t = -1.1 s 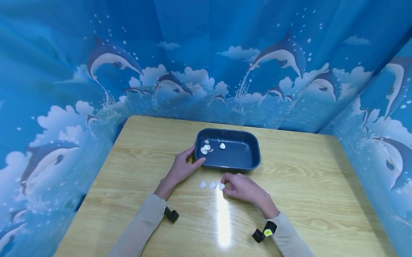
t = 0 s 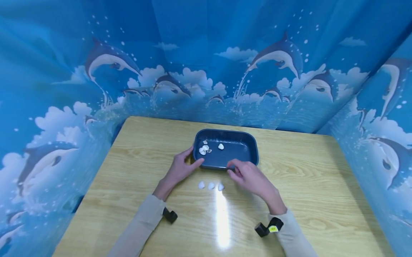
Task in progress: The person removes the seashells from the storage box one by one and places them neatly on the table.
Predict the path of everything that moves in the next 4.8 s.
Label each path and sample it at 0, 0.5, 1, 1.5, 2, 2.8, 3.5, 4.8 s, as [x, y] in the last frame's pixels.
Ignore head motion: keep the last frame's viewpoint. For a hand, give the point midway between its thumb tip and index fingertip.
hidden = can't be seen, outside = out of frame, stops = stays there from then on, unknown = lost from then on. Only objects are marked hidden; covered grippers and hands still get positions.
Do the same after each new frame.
right hand: [227, 170] [230, 156] [226, 152] [223, 151] [221, 147] [220, 147] [220, 149] [229, 152]

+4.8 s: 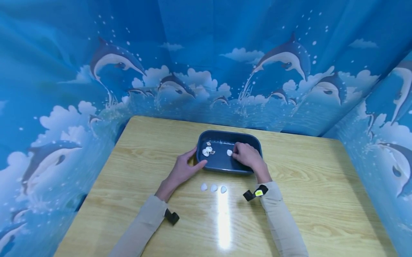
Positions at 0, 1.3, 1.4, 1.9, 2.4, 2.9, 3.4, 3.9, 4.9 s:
white seashell: [229, 153] [231, 157] [231, 157] [229, 158] [228, 158] [228, 157] [230, 158] [231, 166] [231, 185]
right hand: [232, 154] [230, 157] [230, 157] [228, 158] [228, 159] [228, 157] [230, 159] [230, 167] [231, 186]

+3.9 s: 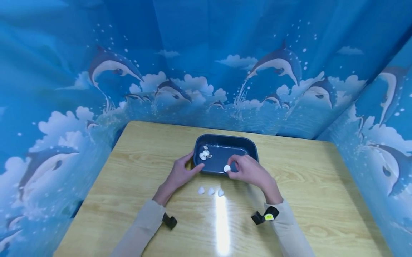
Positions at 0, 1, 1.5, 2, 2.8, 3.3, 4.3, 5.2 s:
white seashell: [227, 168] [228, 187] [228, 192] stops
right hand: [227, 170] [228, 189] [228, 194] [228, 195] [227, 193] [223, 186] [210, 156] [206, 156]

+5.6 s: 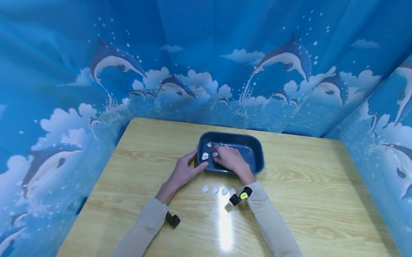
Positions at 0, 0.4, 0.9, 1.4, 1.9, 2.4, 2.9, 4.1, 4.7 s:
white seashell: [215, 154] [216, 153] [215, 153] [215, 152] [213, 157] [212, 158] [214, 160] [217, 162] [217, 164]
right hand: [212, 155] [215, 154] [216, 154] [216, 152] [214, 158] [211, 158] [213, 159] [216, 162] [218, 166]

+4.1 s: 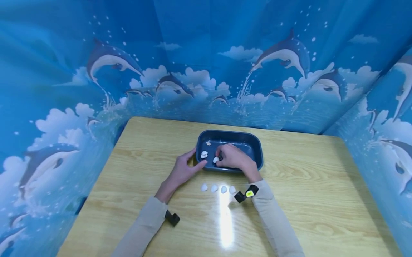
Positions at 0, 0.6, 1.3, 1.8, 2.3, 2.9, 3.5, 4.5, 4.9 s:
white seashell: [216, 160] [216, 162] [202, 196] stops
right hand: [215, 161] [216, 164] [202, 197] [201, 201] [202, 202] [206, 186] [209, 159] [205, 159] [205, 157]

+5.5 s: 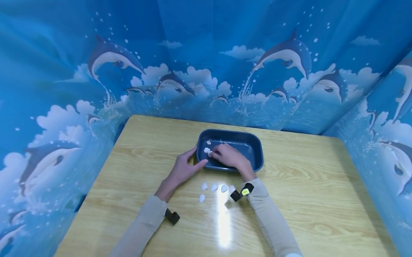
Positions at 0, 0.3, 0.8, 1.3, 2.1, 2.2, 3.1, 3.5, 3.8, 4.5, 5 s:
white seashell: [210, 154] [213, 152] [214, 152] [214, 154] [213, 156] [214, 156] [214, 157] [215, 157] [216, 156] [217, 161] [215, 177]
right hand: [211, 157] [213, 152] [213, 153] [213, 154] [213, 157] [213, 157] [213, 158] [214, 158] [215, 158] [217, 162] [214, 178]

